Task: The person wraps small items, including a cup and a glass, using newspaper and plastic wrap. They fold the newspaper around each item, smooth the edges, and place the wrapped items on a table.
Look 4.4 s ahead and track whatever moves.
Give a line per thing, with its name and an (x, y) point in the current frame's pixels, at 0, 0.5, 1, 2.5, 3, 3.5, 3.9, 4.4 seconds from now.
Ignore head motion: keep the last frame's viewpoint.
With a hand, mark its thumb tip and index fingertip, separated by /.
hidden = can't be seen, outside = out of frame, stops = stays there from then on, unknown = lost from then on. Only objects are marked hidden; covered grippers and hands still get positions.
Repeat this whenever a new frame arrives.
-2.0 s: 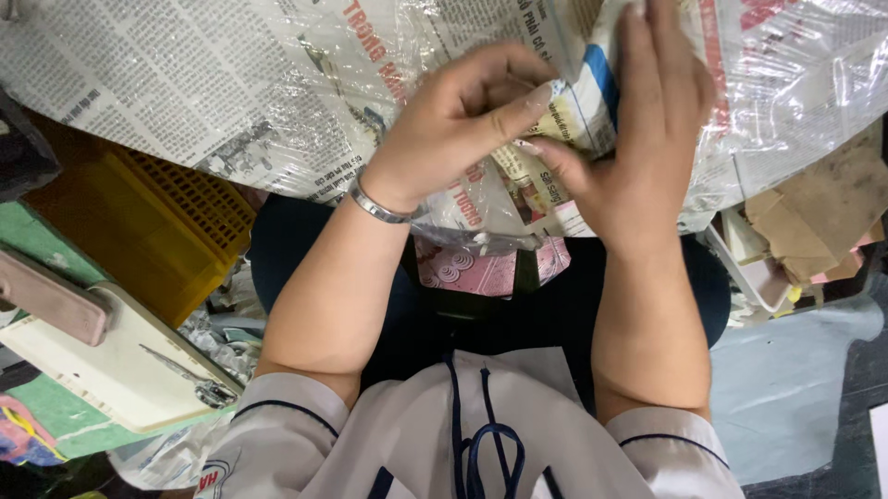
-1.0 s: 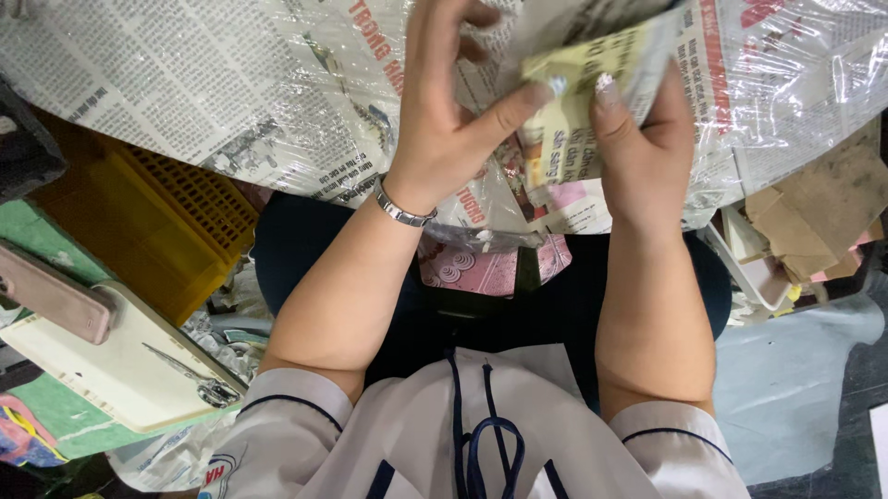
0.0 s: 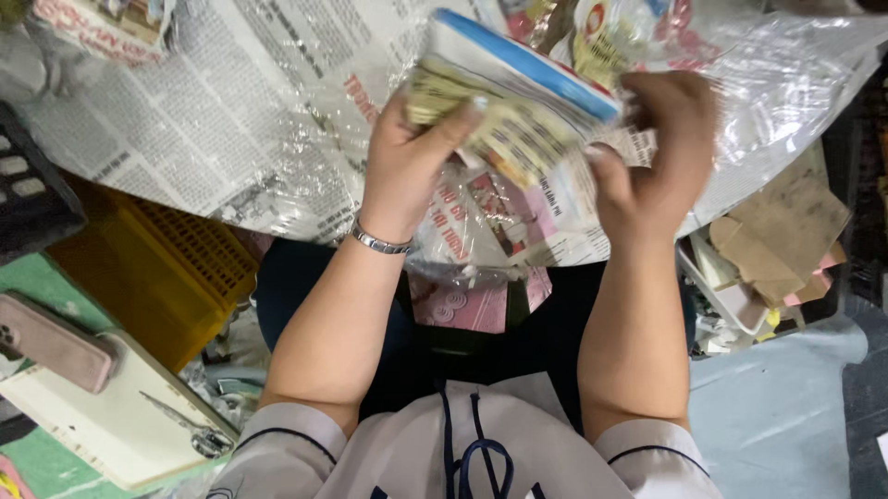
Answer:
yellow and blue folded newspaper: (511, 100) (570, 8) outside (649, 8) stops
clear drinking glass: hidden (706, 5) outside outside stops
left hand: (470, 108)/(468, 78) (533, 18)/(522, 22) (611, 8)/(583, 20) (183, 35)/(240, 19) (173, 23)/(225, 7) (173, 41)/(204, 20) (194, 29)/(232, 13) (227, 4)/outside
right hand: (596, 133)/(634, 89) (662, 54)/(701, 55) (668, 49)/(707, 50) unknown

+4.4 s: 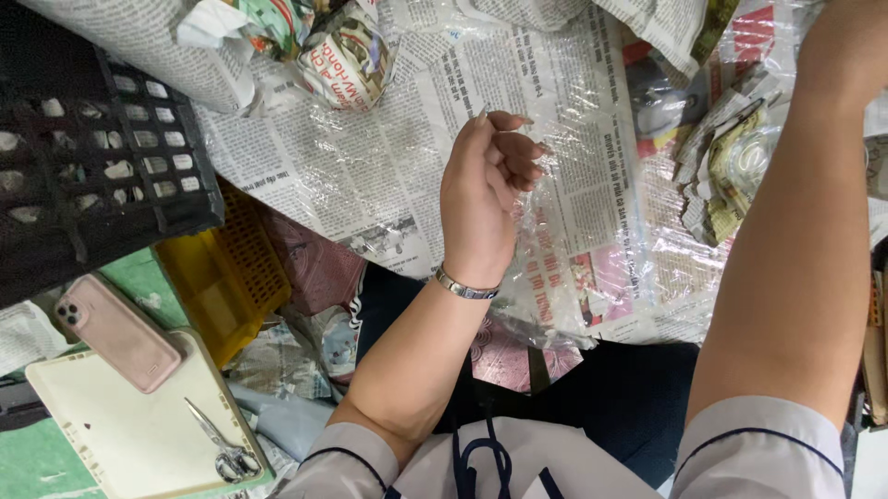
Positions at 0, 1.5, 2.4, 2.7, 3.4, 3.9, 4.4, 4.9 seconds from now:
newspaper sheet with blue headline and photo: hidden outside (618, 249) (624, 258) (633, 246) (642, 247) (649, 232) (660, 205)
left hand: (479, 122)/(516, 127) (474, 121)/(505, 120) (646, 261)/(665, 201) (654, 247)/(646, 174) (617, 215)/(597, 158) (607, 231)/(610, 205) (629, 228)/(623, 196) (596, 180)/(580, 161)
right hand: (851, 3)/(846, 16) (499, 12)/outside (647, 285)/(676, 250) (684, 259)/(694, 232) (653, 243)/(678, 205) (660, 254)/(740, 208) (642, 268)/(702, 194) (754, 289)/(723, 229)

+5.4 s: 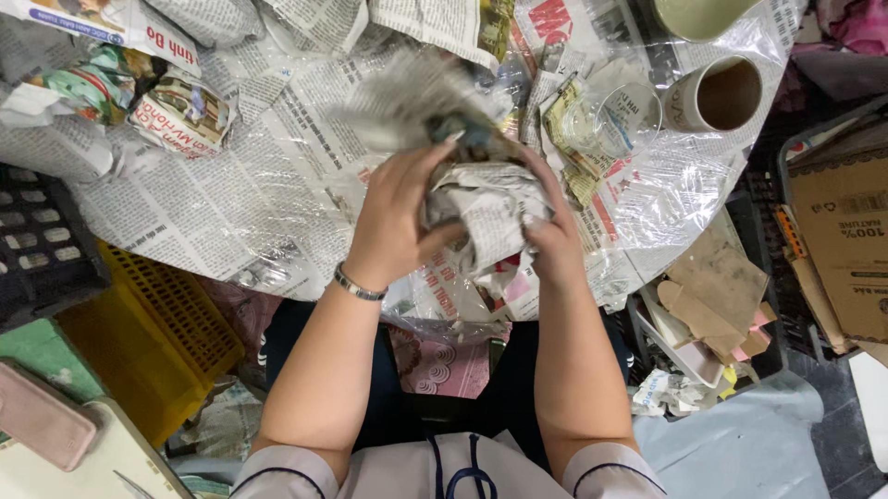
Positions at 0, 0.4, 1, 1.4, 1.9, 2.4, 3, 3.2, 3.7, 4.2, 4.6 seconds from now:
newspaper sheet with blue headline and photo: (444, 132) (482, 115) (449, 104) (523, 141) (535, 149) (550, 268) (543, 452) (534, 460) (544, 449) (535, 402) (550, 387)
cream cup in newspaper wrapping: (486, 208) (568, 152) (493, 181) (443, 155) (368, 131) hidden hidden hidden hidden hidden hidden
left hand: (462, 223)/(441, 165) (458, 227)/(451, 223) (505, 235)/(493, 193) (441, 183)/(441, 166) (397, 162)/(383, 162) (428, 227)/(413, 177) outside/(534, 474) outside/(519, 484) (493, 498)/(500, 486) (497, 422)/(492, 411) (504, 394)/(497, 377)
right hand: (536, 220)/(526, 149) (622, 168)/(581, 134) (560, 186)/(529, 132) (542, 151)/(575, 112) (575, 164)/(633, 129) (601, 319)/(638, 279) (596, 470)/(626, 467) (583, 477)/(567, 478) (577, 470)/(574, 465) (568, 438)/(572, 428) (596, 407)/(593, 400)

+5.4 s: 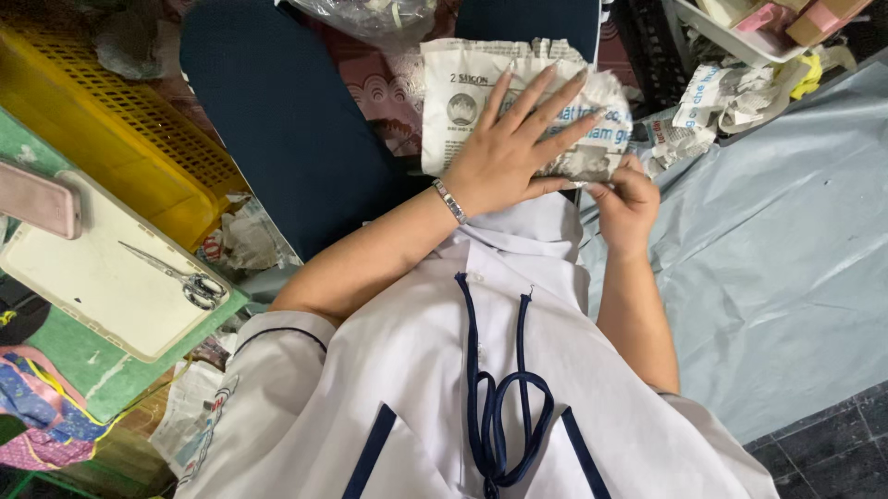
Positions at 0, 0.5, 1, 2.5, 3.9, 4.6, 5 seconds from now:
newspaper sheet with blue headline and photo: (524, 116) (534, 101) (535, 98) (534, 126) (543, 166) (523, 214) (531, 189)
left hand: (573, 189)/(601, 113) (571, 163)/(573, 79) (529, 113)/(497, 29) (508, 107)/(448, 19) (427, 195)/(450, 191) (431, 235)/(453, 193) (488, 220)/(494, 206)
right hand: (586, 182)/(600, 172) (633, 130)/(653, 98) (568, 104)/(595, 48) (604, 132)/(637, 94) (525, 280)/(525, 232) (573, 248)/(551, 228) (584, 226)/(592, 199)

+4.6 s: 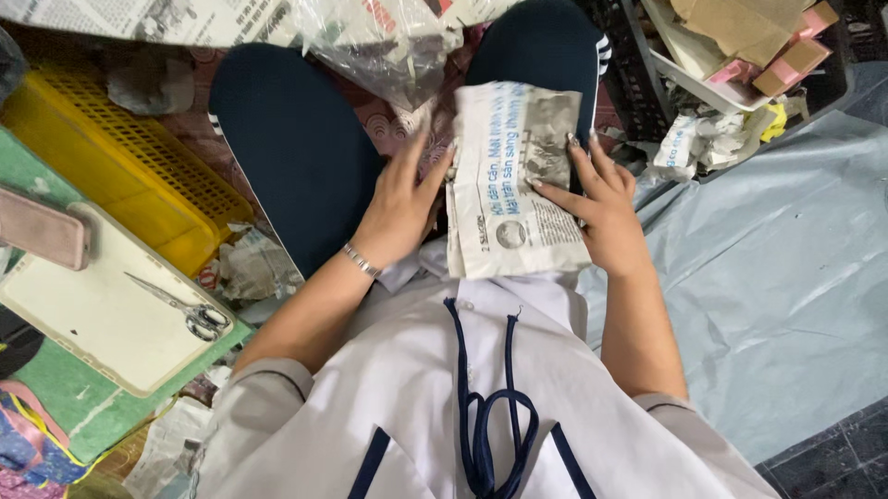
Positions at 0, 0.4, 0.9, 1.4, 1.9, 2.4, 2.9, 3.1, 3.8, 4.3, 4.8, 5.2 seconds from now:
newspaper sheet with blue headline and photo: (516, 180) (523, 154) (500, 142) outside outside outside outside outside outside outside outside outside
left hand: (434, 204)/(454, 159) (486, 178)/(490, 170) (459, 143)/(431, 108) outside outside outside outside outside outside outside outside outside
right hand: (563, 211)/(542, 189) (571, 188)/(577, 163) (538, 157)/(571, 128) outside outside outside outside outside outside outside outside outside

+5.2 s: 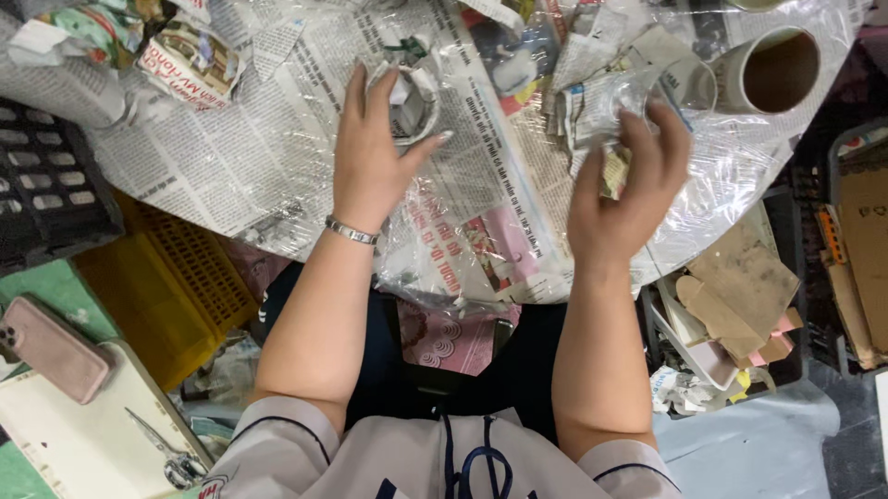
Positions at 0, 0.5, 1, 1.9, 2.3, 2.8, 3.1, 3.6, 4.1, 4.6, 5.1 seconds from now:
cream cup in newspaper wrapping: (405, 101) (420, 99) (510, 146) (495, 142) (489, 142) (461, 140) (484, 138) (475, 142) (482, 147) (457, 135) (487, 137)
left hand: (441, 142)/(394, 69) (443, 139)/(430, 118) (495, 184)/(491, 111) (454, 145)/(484, 123) (435, 141)/(470, 114) (396, 121)/(427, 80) (435, 133)/(454, 87) (401, 117)/(460, 94) (416, 122)/(468, 100) (397, 124)/(449, 114) (448, 140)/(470, 126)
right hand: (599, 144)/(621, 116) (473, 176)/(494, 123) (543, 147)/(549, 106) (543, 153)/(541, 108) (543, 154)/(548, 108) (522, 161)/(520, 107) (544, 160)/(540, 97) (509, 161)/(536, 101) (518, 163)/(524, 149) (548, 187)/(533, 195) (505, 176)/(528, 136)

